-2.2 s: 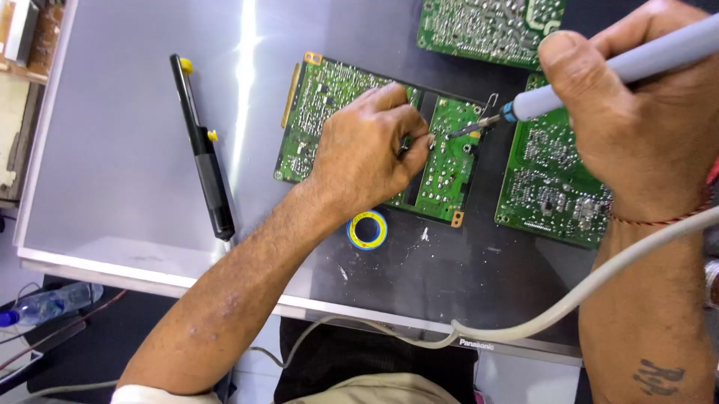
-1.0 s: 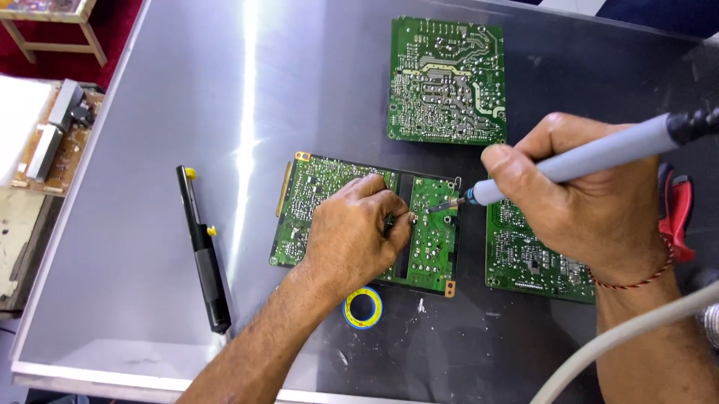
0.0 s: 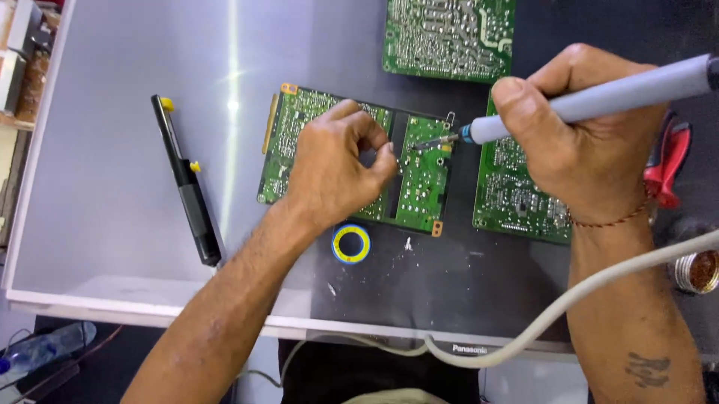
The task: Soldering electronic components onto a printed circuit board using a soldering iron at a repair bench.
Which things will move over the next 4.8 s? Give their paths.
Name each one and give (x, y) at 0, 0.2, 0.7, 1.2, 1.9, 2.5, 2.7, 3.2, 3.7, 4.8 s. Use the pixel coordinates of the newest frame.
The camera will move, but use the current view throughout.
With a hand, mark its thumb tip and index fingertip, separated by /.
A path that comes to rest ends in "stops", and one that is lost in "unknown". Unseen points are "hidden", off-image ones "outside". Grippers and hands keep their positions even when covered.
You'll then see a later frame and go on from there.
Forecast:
blue-grey soldering iron: (584, 104) (570, 108) (563, 106) (559, 106) (568, 106) (574, 105) stops
left hand: (381, 150)/(377, 157) (380, 153)/(377, 158) (385, 151)/(378, 157) (388, 149)/(381, 155) (391, 150)/(384, 158) stops
right hand: (503, 74)/(523, 112) (499, 73)/(525, 113) (497, 70)/(527, 113) (495, 70)/(522, 113) (480, 87)/(513, 119) (478, 91)/(503, 126) (478, 93)/(513, 128) (484, 87)/(521, 120) stops

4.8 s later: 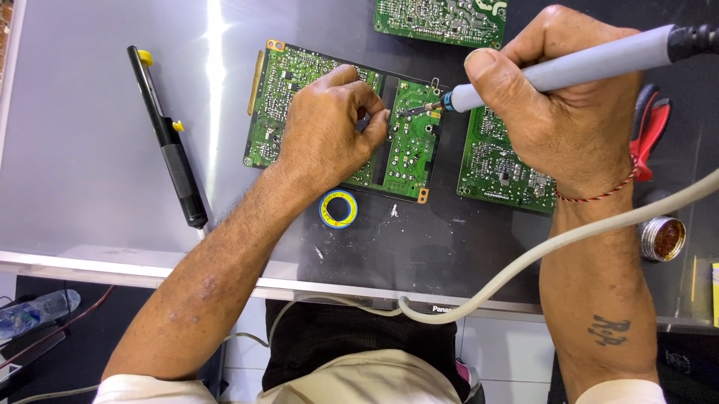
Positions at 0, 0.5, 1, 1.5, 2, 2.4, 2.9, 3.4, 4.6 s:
blue-grey soldering iron: (559, 72) (558, 72) (583, 69) (604, 58) (588, 60) (588, 61) (582, 63) (563, 64) (567, 65)
thin solder wire: (391, 114) (392, 114) (392, 111) (395, 92) (392, 92) (373, 71) (392, 95) (385, 90) (388, 90)
left hand: (382, 117)/(377, 117) (382, 116)/(377, 117) (384, 114)/(375, 117) (385, 92)/(364, 107) (387, 89)/(364, 91) (360, 63)/(349, 88) (387, 94)/(379, 99) (376, 94)/(380, 93) (376, 93)/(378, 95)
right hand: (479, 46)/(505, 85) (474, 47)/(504, 85) (517, 33)/(529, 76) (542, 15)/(557, 56) (523, 22)/(545, 61) (528, 22)/(545, 71) (525, 24)/(537, 74) (507, 28)/(521, 74) (518, 33)/(540, 84)

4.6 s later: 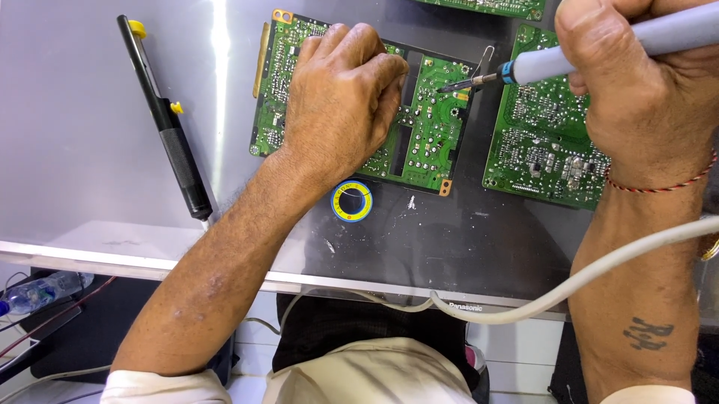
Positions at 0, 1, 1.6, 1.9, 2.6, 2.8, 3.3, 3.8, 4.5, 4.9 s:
thin solder wire: (410, 70) (432, 85) (432, 87) (433, 87) (434, 87) (433, 86) (431, 72) (430, 67) (403, 57) (422, 67)
left hand: (397, 72)/(398, 75) (414, 81)/(407, 94) (415, 84)/(410, 100) (420, 84)/(412, 96) (423, 83)/(413, 101) (423, 82)/(415, 94) (419, 72)/(423, 69) (405, 75)/(417, 66) (387, 62)/(384, 63) (409, 54)/(395, 72)
right hand: (574, 0)/(597, 64) (570, 1)/(587, 69) (570, 4)/(585, 69) (569, 1)/(590, 72) outside/(591, 63) outside/(592, 70) (565, 2)/(589, 71) (565, 1)/(582, 65) stops

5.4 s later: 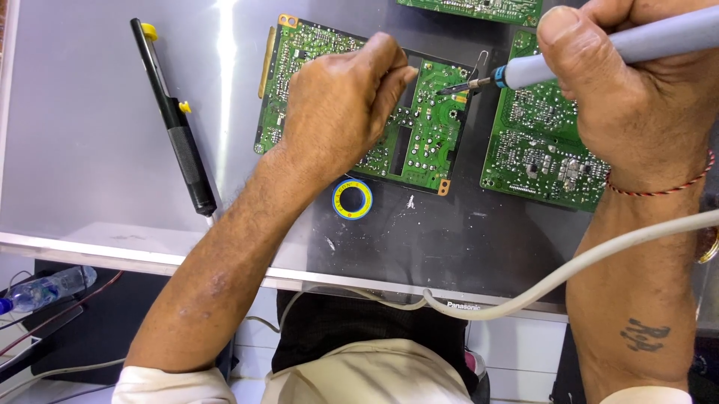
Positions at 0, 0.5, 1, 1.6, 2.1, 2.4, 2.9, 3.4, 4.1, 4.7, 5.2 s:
right hand: (553, 7)/(571, 56) (557, 5)/(575, 66) (560, 7)/(582, 69) (559, 5)/(579, 72) (558, 4)/(570, 60) (565, 6)/(573, 67) (566, 9)/(574, 69) (559, 4)/(576, 49) (565, 1)/(568, 57) outside/(557, 61) (549, 1)/(556, 56)

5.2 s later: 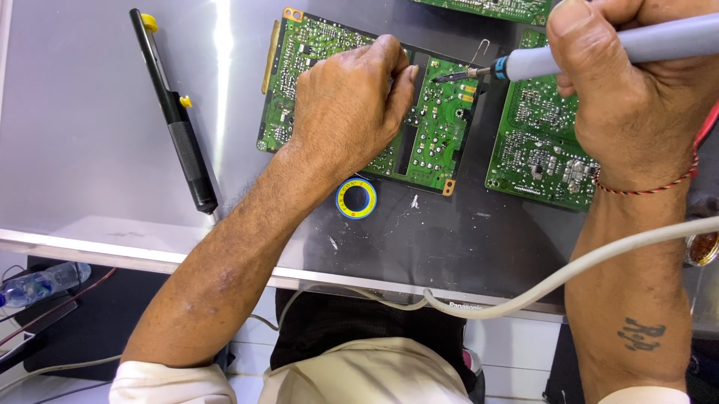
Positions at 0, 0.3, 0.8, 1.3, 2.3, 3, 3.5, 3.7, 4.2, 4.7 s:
blue-grey soldering iron: (629, 46) (630, 46) (629, 46) (628, 47) (650, 48) (641, 47) (643, 47) (642, 47) (644, 48) (654, 45)
right hand: outside/(570, 57) (569, 1)/(570, 61) (568, 2)/(569, 58) (567, 1)/(573, 51) (591, 8)/(604, 47) (579, 3)/(582, 61) outside/(579, 59) (575, 6)/(578, 56) (580, 1)/(579, 56) (594, 1)/(606, 47)

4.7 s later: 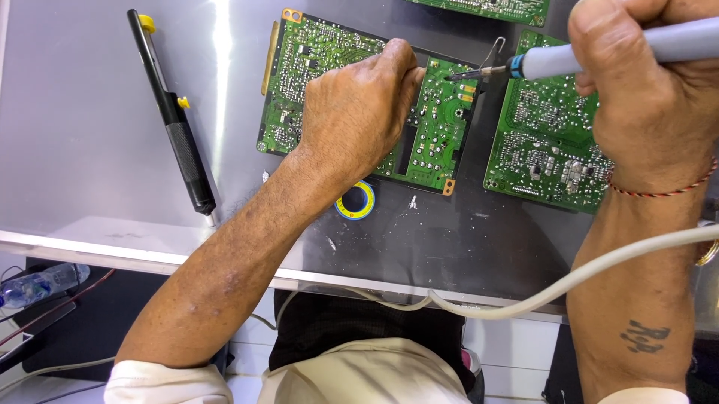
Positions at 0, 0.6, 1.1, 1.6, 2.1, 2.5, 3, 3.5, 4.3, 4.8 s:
blue-grey soldering iron: (652, 46) (688, 44) (668, 39) (662, 39) (668, 39) (664, 39) (661, 38) (658, 39) (661, 41) (664, 40)
thin solder wire: (429, 72) (421, 70) (441, 76) (441, 73) (454, 48) (442, 73) (445, 73) stops
left hand: (415, 70)/(399, 74) (410, 69)/(387, 75) (428, 72)/(408, 80) (428, 69)/(406, 74) (443, 47)/(422, 47) (430, 75)/(416, 77) stops
right hand: (592, 2)/(604, 48) (625, 3)/(631, 50) (601, 1)/(611, 44) (595, 5)/(605, 56) (603, 4)/(611, 53) (596, 6)/(605, 44) outside/(601, 50) outside/(599, 43) outside/(601, 35) (599, 0)/(609, 37)

